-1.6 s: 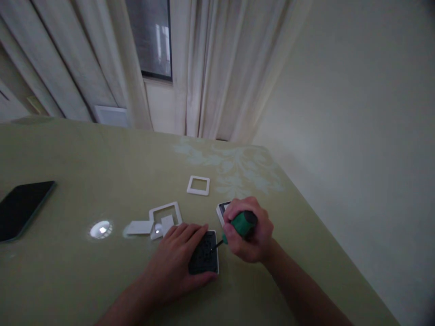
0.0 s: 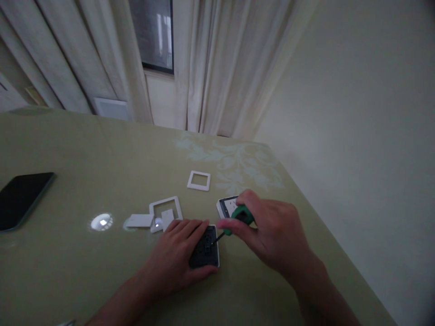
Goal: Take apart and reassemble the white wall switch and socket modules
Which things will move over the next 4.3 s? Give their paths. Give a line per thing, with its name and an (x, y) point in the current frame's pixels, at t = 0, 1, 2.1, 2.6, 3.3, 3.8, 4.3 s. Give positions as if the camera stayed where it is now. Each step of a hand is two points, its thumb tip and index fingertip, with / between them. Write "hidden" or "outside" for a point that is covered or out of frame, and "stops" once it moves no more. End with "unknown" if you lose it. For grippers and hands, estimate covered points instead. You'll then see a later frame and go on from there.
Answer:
green-handled screwdriver: (237, 219) (234, 237) (236, 239) (242, 233) (234, 234) (237, 233) (239, 229)
right hand: (228, 211)/(237, 212) (233, 241)/(228, 235) (231, 243)/(219, 230) (238, 228)/(229, 216) (234, 245)/(222, 231) (235, 232)/(218, 221) (229, 228)/(226, 222)

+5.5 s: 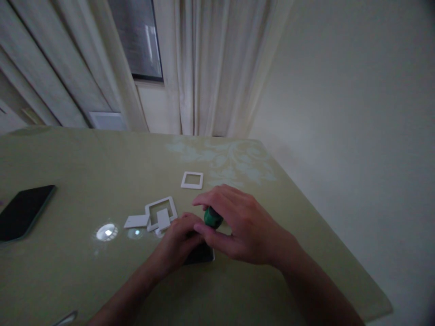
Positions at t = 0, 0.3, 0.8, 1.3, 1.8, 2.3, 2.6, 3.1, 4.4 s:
green-handled screwdriver: (212, 218) (214, 215) (223, 217) (219, 214) (216, 217) (210, 221) (207, 222) (207, 232) (211, 231)
left hand: (206, 229)/(203, 238) (210, 231)/(208, 238) (212, 229)/(215, 238) (211, 231)/(209, 237) (213, 230)/(204, 236) (195, 232)/(198, 232) (199, 231)/(202, 233) (199, 233)/(203, 236) (201, 233)/(208, 234)
right hand: (197, 228)/(194, 210) (207, 226)/(198, 210) (204, 219)/(205, 209) (202, 222)/(201, 205) (198, 226)/(198, 204) (193, 231)/(188, 210) (191, 231)/(186, 212) (198, 239)/(185, 226) (206, 239)/(193, 230)

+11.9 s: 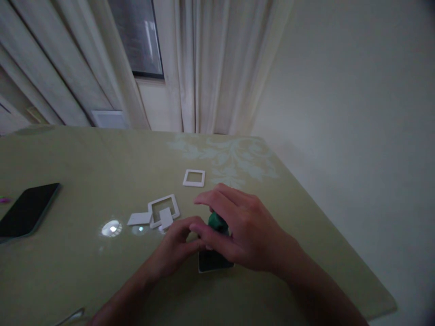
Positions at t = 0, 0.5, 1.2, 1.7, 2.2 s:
green-handled screwdriver: (217, 223) (214, 222) (208, 226) (289, 207) (256, 262)
black switch module: (213, 257) (213, 257) (213, 257) (218, 247) (220, 252)
left hand: (211, 239)/(206, 244) (210, 237)/(205, 245) (212, 233)/(202, 243) (219, 269)/(225, 229) (215, 266)/(226, 237)
right hand: (193, 228)/(194, 208) (193, 230)/(191, 210) (189, 238)/(185, 211) (279, 205)/(296, 197) (258, 262)/(253, 264)

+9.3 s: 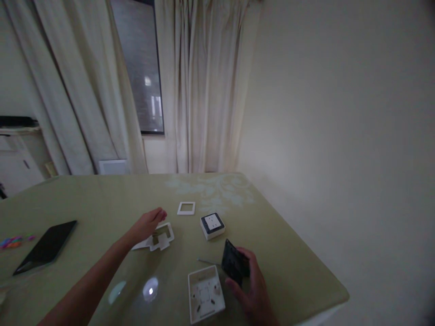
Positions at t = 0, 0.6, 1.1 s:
black switch module: (235, 264) (212, 292) (212, 299)
left hand: (168, 215)/(167, 217) (202, 304)/(204, 278) (196, 305)/(204, 296)
right hand: (230, 277)/(238, 251) (213, 313)/(219, 278) (217, 311)/(208, 285)

